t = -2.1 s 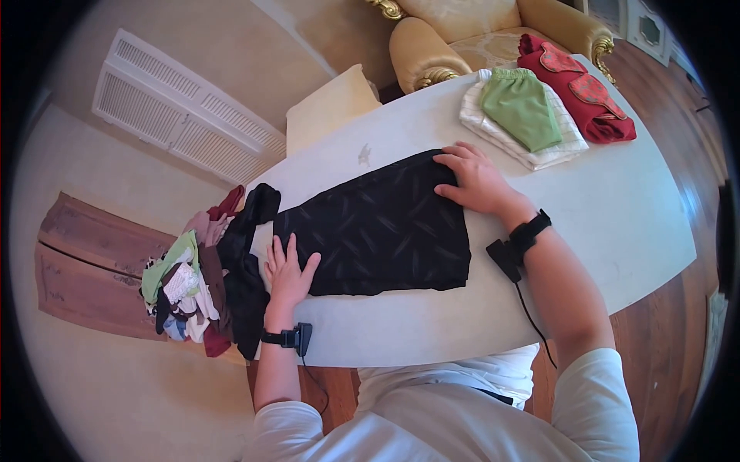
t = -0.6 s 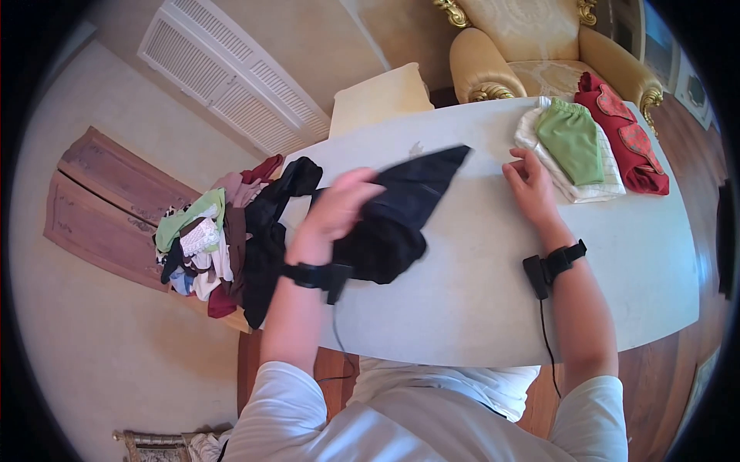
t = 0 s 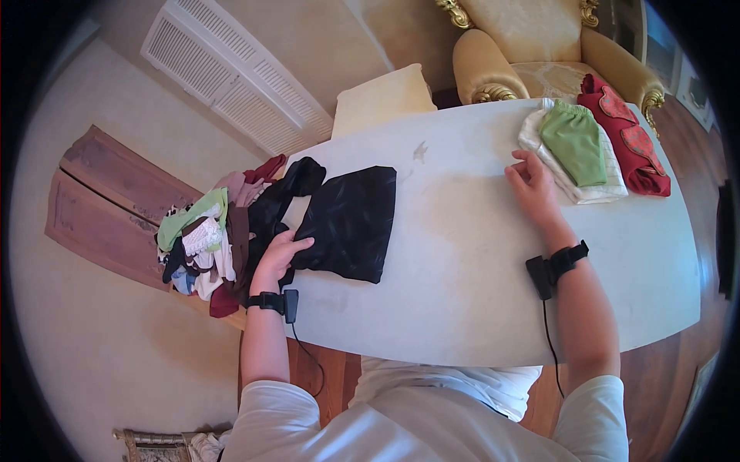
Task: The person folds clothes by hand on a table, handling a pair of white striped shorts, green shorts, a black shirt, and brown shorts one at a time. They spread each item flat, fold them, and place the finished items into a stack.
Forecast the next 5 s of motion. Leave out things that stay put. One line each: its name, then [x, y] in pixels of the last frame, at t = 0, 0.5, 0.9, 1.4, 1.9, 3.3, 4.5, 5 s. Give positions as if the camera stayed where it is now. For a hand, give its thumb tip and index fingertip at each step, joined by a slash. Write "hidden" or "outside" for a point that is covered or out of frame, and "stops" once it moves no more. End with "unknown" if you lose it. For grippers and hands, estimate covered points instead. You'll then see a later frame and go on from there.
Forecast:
black patterned garment: [347, 224] [363, 218] [422, 206] [441, 199] [421, 202] [436, 215] [432, 225] [432, 228]
left hand: [312, 238]/[311, 237] [330, 224]/[327, 230] [386, 209]/[391, 198] [407, 212]/[390, 182] [416, 265]/[421, 251] [399, 209]/[387, 191] [386, 222]/[399, 190] [398, 243]/[400, 195]
right hand: [509, 171]/[514, 157] [509, 172]/[513, 157] [503, 176]/[506, 157] [491, 192]/[494, 169] [456, 238]/[454, 224] [488, 260]/[473, 191] [474, 214]/[470, 185] [476, 235]/[469, 197]

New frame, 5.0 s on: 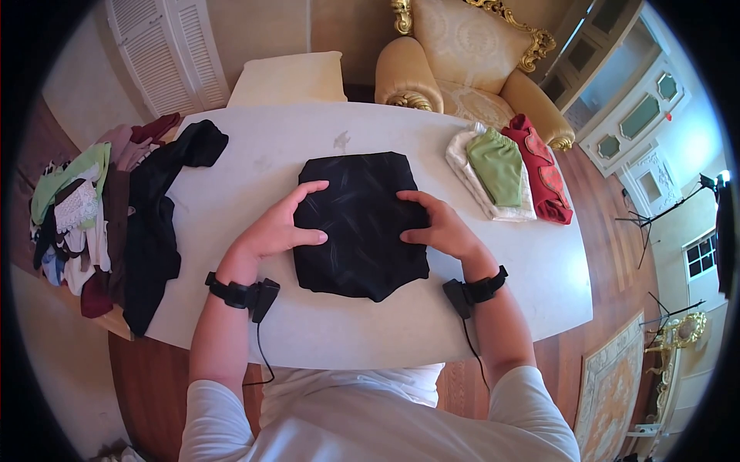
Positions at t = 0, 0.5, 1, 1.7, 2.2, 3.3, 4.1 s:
black patterned garment: [360, 225] [359, 227] [361, 228] [363, 223] [366, 220] [351, 229] [441, 288]
left hand: [323, 238]/[328, 185] [314, 217]/[314, 184] [322, 232]/[331, 184] [321, 238]/[327, 173] [333, 237]/[328, 173] [293, 187]/[288, 175] [287, 186]/[288, 178]
right hand: [405, 238]/[399, 198] [405, 234]/[405, 204] [403, 235]/[401, 193] [408, 225]/[406, 201] [410, 223]/[409, 196] [389, 214]/[394, 165] [397, 322]/[415, 252]

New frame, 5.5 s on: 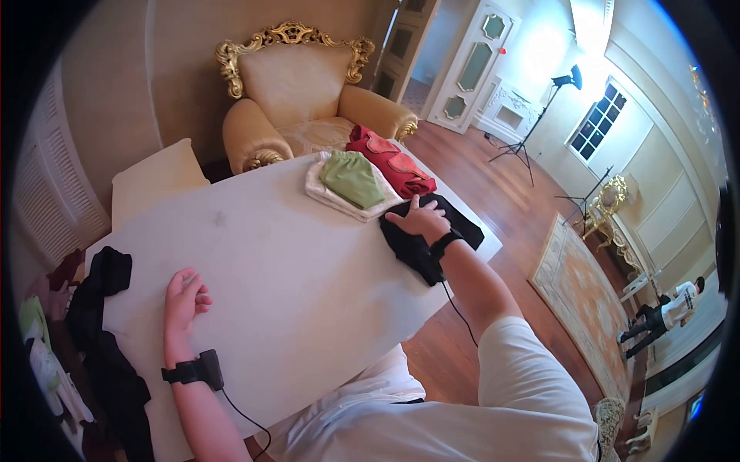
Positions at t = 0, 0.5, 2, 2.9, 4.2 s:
right hand: [386, 217]/[418, 194] [221, 240]/[228, 241] [235, 241]/[238, 246] stops

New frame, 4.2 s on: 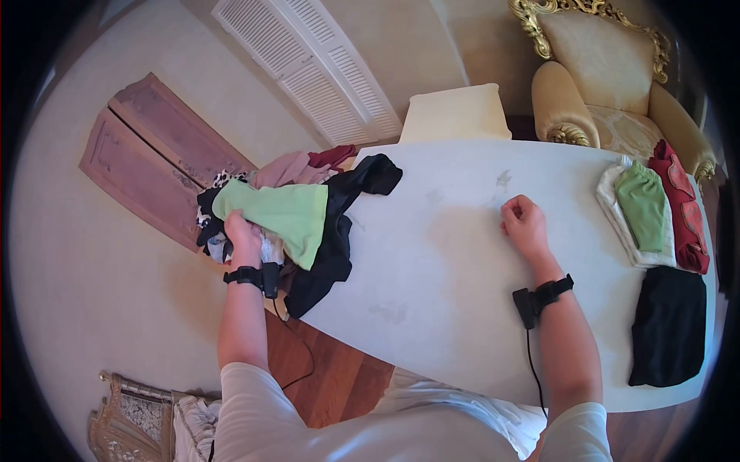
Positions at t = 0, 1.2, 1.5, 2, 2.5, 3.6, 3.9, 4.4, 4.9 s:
light green sleeveless hooded top: [281, 215] [338, 231] [337, 229] [409, 251] [486, 244] [465, 219] [466, 225] [492, 274] [466, 209]
left hand: [243, 207]/[243, 203] [278, 240]/[274, 215] [256, 223]/[253, 209] [419, 191]/[427, 173] [436, 282]/[451, 213] [403, 157]/[408, 131] [386, 179]/[389, 145] [458, 232]/[466, 205] [393, 160]/[400, 142]
right hand: [506, 207]/[507, 214] [504, 210]/[505, 212] [504, 210]/[506, 212] [438, 236]/[440, 201] [489, 176]/[478, 167] [481, 211]/[500, 174] [490, 208]/[493, 191] [479, 215]/[475, 189] [544, 169]/[542, 153]

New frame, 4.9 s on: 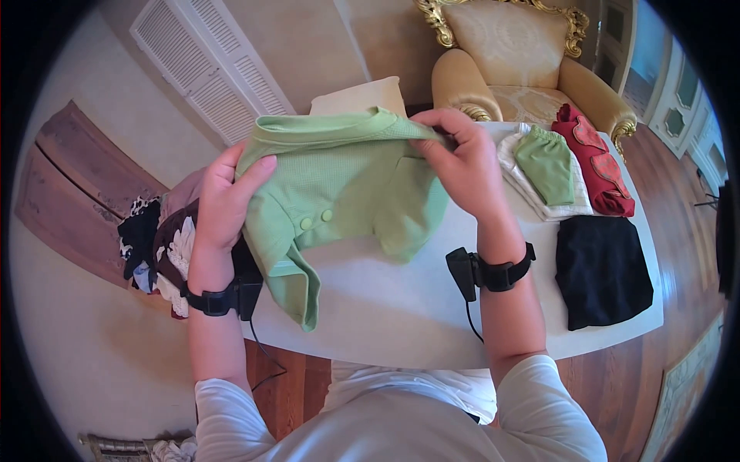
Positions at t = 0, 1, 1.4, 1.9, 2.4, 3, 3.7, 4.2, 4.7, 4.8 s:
light green sleeveless hooded top: [341, 191] [365, 193] [360, 224] [386, 243] [366, 233] [354, 227] [345, 231] [375, 241] [383, 237] [385, 235]
left hand: [269, 158]/[277, 142] [254, 188]/[261, 180] [267, 249]/[268, 237] [272, 211]/[261, 178] [300, 262]/[295, 244] [296, 223]/[288, 226] [270, 198]/[275, 224] [288, 214]/[278, 214] [294, 217]/[288, 201] [299, 220]/[296, 201]
right hand: [416, 142]/[413, 128] [442, 137]/[440, 121] [452, 164]/[463, 155] [434, 147]/[442, 119] [396, 217]/[395, 192] [394, 225]/[393, 199] [370, 305]/[374, 289] [396, 283]/[401, 266] [383, 284]/[385, 260] [382, 280]/[386, 257]

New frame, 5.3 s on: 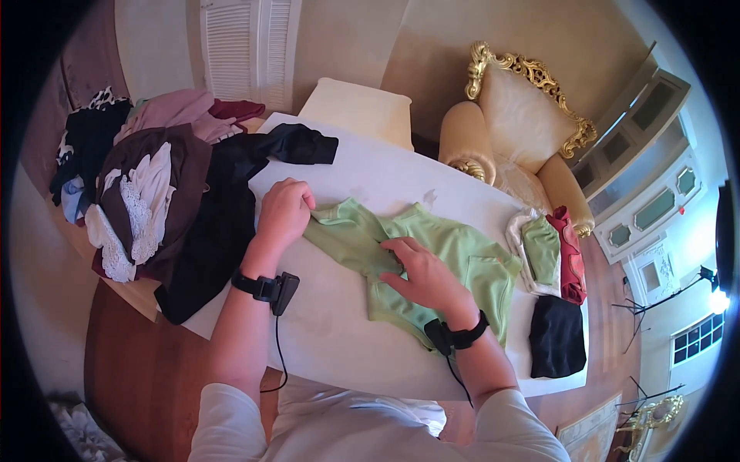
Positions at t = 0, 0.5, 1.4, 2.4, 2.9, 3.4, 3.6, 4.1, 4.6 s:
light green sleeveless hooded top: [422, 263] [432, 266] [438, 271] [438, 271] [433, 274] stops
left hand: [299, 200]/[305, 202] [343, 234]/[369, 220] [324, 220]/[306, 211] [310, 212]/[299, 209] [310, 218]/[297, 218] [314, 236]/[301, 229] [307, 236]/[298, 230] [310, 206]/[300, 202] [304, 209]/[301, 194]
right hand: [388, 275]/[388, 247] [382, 290]/[376, 281] [382, 296]/[378, 285] [398, 285]/[391, 269] [392, 280]/[386, 253] [397, 275]/[395, 264] [395, 271]/[394, 246] [397, 277]/[398, 238] [397, 278]/[400, 235]

